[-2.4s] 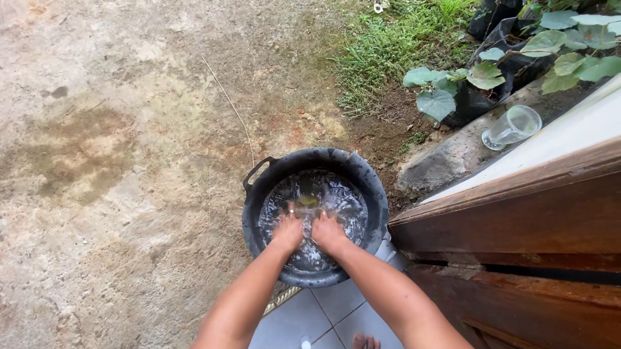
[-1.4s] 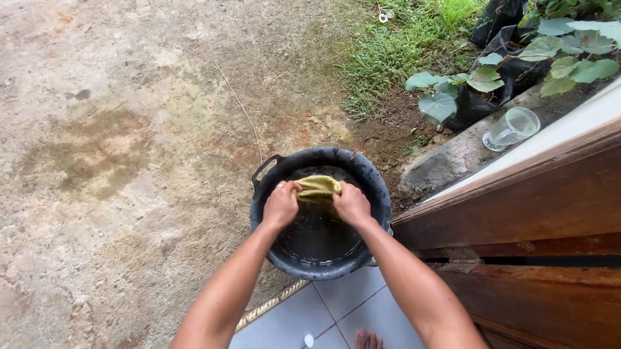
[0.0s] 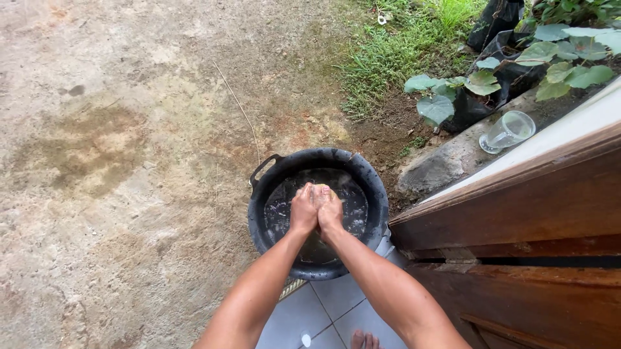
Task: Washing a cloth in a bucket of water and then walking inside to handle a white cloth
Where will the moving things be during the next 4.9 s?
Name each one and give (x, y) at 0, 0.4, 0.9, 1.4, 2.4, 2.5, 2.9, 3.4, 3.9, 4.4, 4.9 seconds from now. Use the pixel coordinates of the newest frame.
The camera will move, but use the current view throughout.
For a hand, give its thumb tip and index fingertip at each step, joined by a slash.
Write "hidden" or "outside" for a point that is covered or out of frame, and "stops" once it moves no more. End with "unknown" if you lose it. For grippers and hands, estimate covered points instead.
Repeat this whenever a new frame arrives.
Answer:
yellow cloth: (319, 191) (316, 191) (312, 191) (321, 185) (304, 175) (317, 188) (340, 186) (305, 210) (292, 200) (311, 186) (298, 203)
left hand: (319, 189)/(317, 190) (318, 191)/(321, 198) (293, 173)/(296, 169) (339, 176)/(340, 172) (340, 209)/(333, 192) (331, 206)/(328, 193) (320, 183)/(319, 182) (296, 192)/(301, 183) (290, 214)/(287, 184) (291, 171)/(321, 144) (295, 176)/(302, 180)
right hand: (325, 186)/(315, 194) (326, 192)/(315, 204) (334, 190)/(324, 197) (303, 209)/(301, 175) (313, 178)/(300, 157) (324, 172)/(311, 159) (390, 150)/(377, 142) (300, 228)/(301, 223) (298, 214)/(295, 200) (321, 187)/(298, 193) (289, 210)/(298, 227)

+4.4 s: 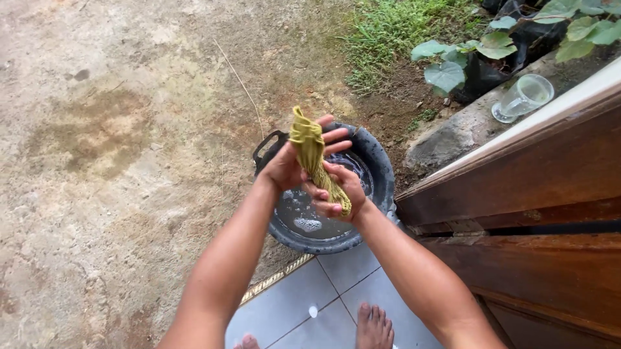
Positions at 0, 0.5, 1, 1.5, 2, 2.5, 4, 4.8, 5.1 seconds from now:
yellow cloth: (315, 162) (304, 182) (316, 168) (312, 172) (306, 167) (307, 179) (334, 174) (307, 182) (331, 163)
left hand: (294, 146)/(324, 118) (301, 155)/(309, 159) (307, 139)/(299, 132) (299, 141)/(318, 116) (308, 153)/(308, 156) (302, 127)/(308, 138) (325, 122)/(324, 113) (291, 147)/(300, 144) (305, 163)/(317, 143)
right hand: (325, 164)/(302, 171) (295, 189)/(305, 205) (314, 169)/(313, 171) (319, 169)/(301, 182) (298, 190)/(307, 200) (317, 198)/(303, 188) (329, 180)/(323, 185) (300, 187)/(308, 180) (336, 168)/(330, 174)

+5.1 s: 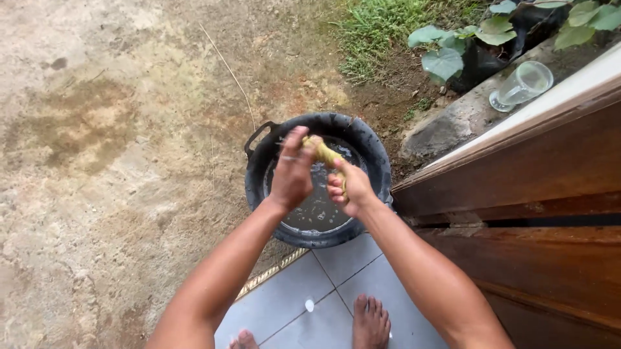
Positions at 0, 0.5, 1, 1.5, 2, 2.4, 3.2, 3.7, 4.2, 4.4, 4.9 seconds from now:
yellow cloth: (328, 157) (324, 180) (319, 185) (324, 176) (309, 145) (308, 143) (278, 113) (295, 115) (273, 122) (275, 138) (274, 137)
left hand: (301, 157)/(313, 136) (321, 171)/(309, 169) (335, 196)/(319, 204) (318, 190)/(321, 187) (318, 156)/(313, 155) (278, 129)/(271, 145) (212, 77)/(229, 24) (262, 180)/(255, 151) (226, 142)/(233, 148) (234, 146)/(238, 153) (231, 149)/(238, 150)
right hand: (333, 162)/(327, 168) (326, 196)/(326, 194) (321, 172)/(320, 172) (334, 177)/(331, 157) (316, 155)/(315, 143) (353, 126)/(348, 128) (267, 79)/(286, 53) (345, 51)/(344, 57) (316, 72)/(319, 78) (313, 99)/(317, 87) (327, 99)/(333, 94)

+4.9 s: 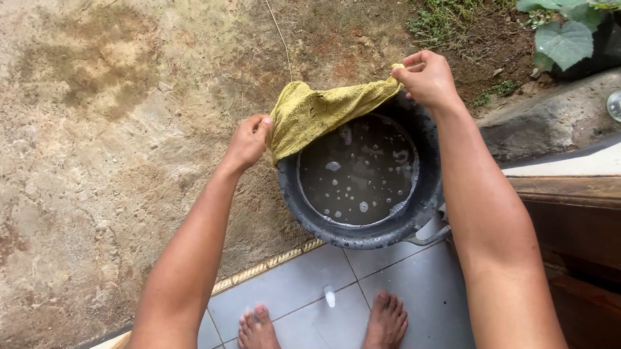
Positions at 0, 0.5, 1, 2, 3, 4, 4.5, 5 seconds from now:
left hand: (269, 121)/(275, 121) (294, 97)/(314, 95) (355, 192)/(359, 187) (305, 185)/(313, 191) unknown
right hand: (394, 71)/(402, 66) (420, 98)/(398, 93) (398, 182)/(386, 171) (332, 296)/(329, 294) unknown

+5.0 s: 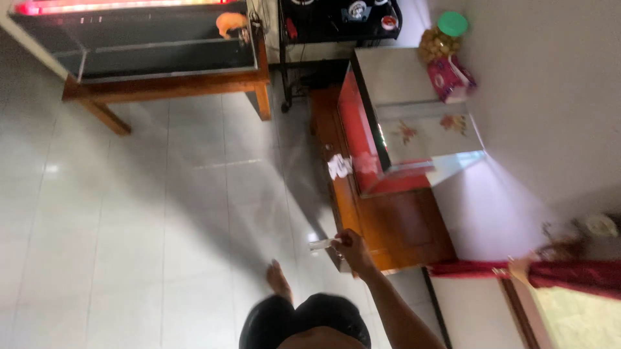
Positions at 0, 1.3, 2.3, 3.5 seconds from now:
small clear bottle with white cap: (322, 244) (316, 10) (358, 75) (358, 60)
white cloth: (339, 167) (339, 167) (339, 167) (297, 77)
left hand: (222, 344)/(225, 338) (309, 59)/(310, 57) (346, 106)/(347, 106) (302, 83)/(299, 90)
right hand: (333, 241)/(337, 238) (307, 65)/(309, 66) (310, 137)/(307, 137) (287, 76)/(284, 83)

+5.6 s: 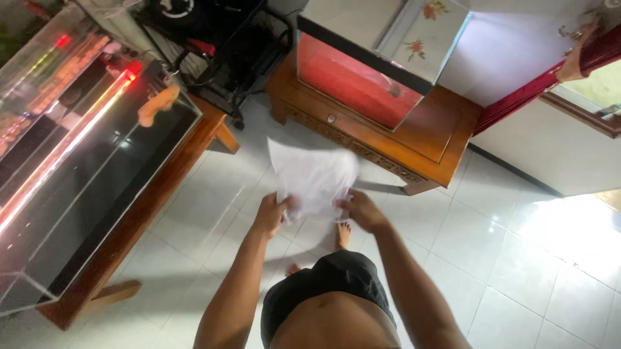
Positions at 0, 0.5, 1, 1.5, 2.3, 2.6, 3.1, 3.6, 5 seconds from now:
white cloth: (312, 181) (328, 169) (336, 141) (338, 150) (381, 142) (390, 166) (411, 147) (385, 172) (392, 156)
left hand: (297, 195)/(295, 193) (264, 172)/(260, 171) (266, 161)/(260, 147) (254, 145)/(250, 143) (364, 159)/(356, 148) (365, 161)/(366, 157) (361, 140)/(363, 139) (356, 166)/(344, 149) (361, 158)/(357, 152)
right hand: (341, 198)/(340, 193) (382, 158)/(380, 156) (386, 139)/(390, 124) (393, 120)/(398, 119) (386, 159)/(371, 150) (393, 179)/(397, 152) (419, 162)/(422, 155) (389, 168)/(390, 165) (393, 161)/(400, 155)

